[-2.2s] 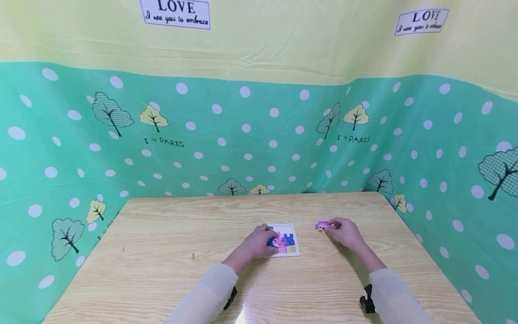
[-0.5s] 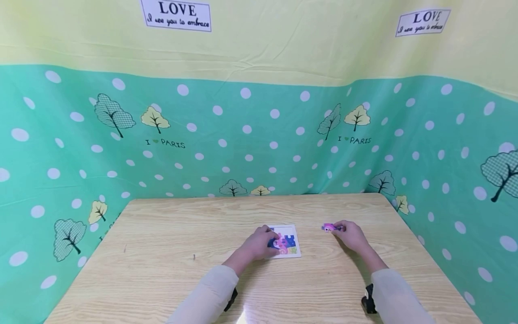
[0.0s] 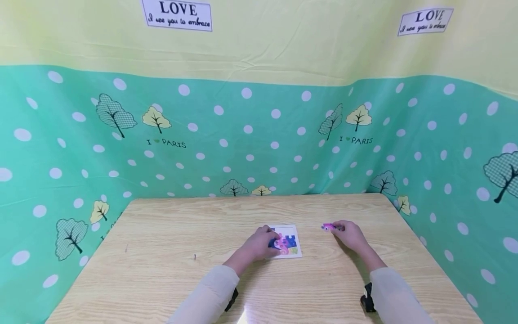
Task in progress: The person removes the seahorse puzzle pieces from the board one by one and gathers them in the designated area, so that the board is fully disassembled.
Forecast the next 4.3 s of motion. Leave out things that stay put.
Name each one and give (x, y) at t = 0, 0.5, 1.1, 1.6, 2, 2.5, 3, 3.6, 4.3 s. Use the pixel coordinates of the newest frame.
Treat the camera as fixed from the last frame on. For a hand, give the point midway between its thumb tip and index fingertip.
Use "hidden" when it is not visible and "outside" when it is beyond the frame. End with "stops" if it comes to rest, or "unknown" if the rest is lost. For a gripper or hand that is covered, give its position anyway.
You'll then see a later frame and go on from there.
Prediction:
right hand: (332, 229) (331, 230) (332, 230) (331, 230) (322, 226) (302, 228) (291, 231) (280, 232) (274, 235)

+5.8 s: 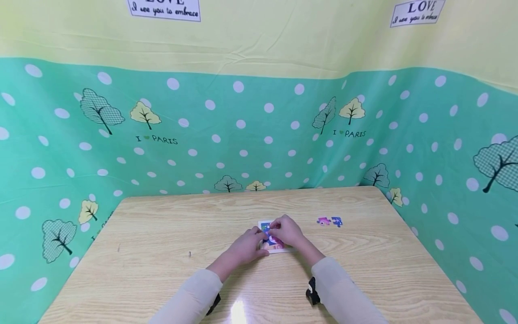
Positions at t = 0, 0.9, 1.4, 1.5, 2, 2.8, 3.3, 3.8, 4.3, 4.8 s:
teal and blue corner puzzle piece: (265, 227) (266, 226) (266, 227) (266, 227) (266, 226) (266, 226) (267, 226) (269, 224) (273, 224) (277, 223)
right hand: (267, 232) (266, 231) (267, 230) (267, 228) (266, 227) (266, 228) (266, 226) (268, 226) (272, 225) (276, 224)

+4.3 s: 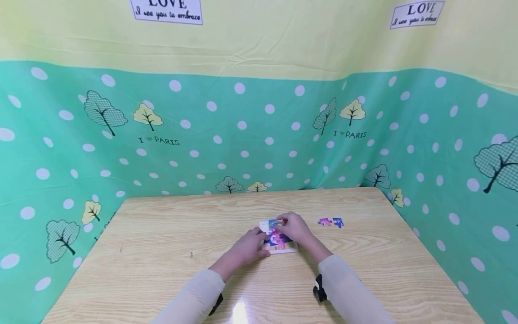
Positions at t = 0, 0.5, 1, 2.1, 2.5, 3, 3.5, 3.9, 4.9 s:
teal and blue corner puzzle piece: (274, 224) (279, 224) (282, 223) (294, 223) (297, 223) (299, 223) (301, 223) (303, 224) (308, 224)
right hand: (273, 226) (278, 225) (282, 224) (294, 224) (296, 224) (298, 224) (301, 225) (303, 226) (308, 225)

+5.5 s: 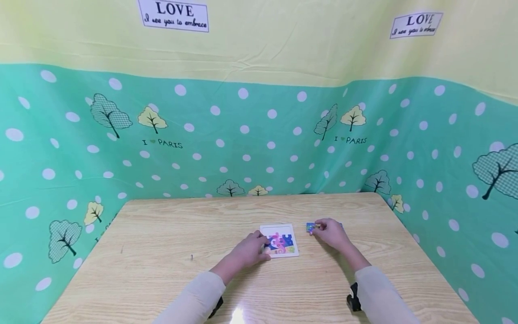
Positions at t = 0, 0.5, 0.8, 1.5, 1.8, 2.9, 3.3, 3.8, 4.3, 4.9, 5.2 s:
right hand: (312, 229) (311, 229) (311, 229) (311, 229) (312, 228) (311, 230) (311, 229) (311, 230) (307, 232) (296, 234) (292, 237)

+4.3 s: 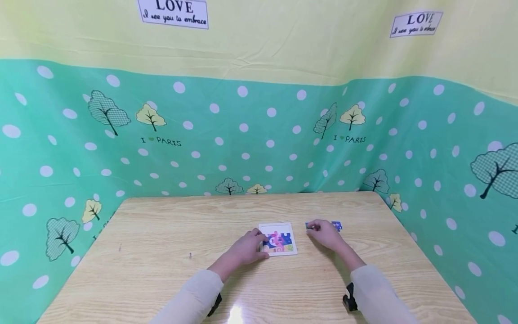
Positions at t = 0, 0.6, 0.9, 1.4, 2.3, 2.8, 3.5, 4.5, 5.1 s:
right hand: (306, 230) (295, 233) (291, 235) (285, 238) stops

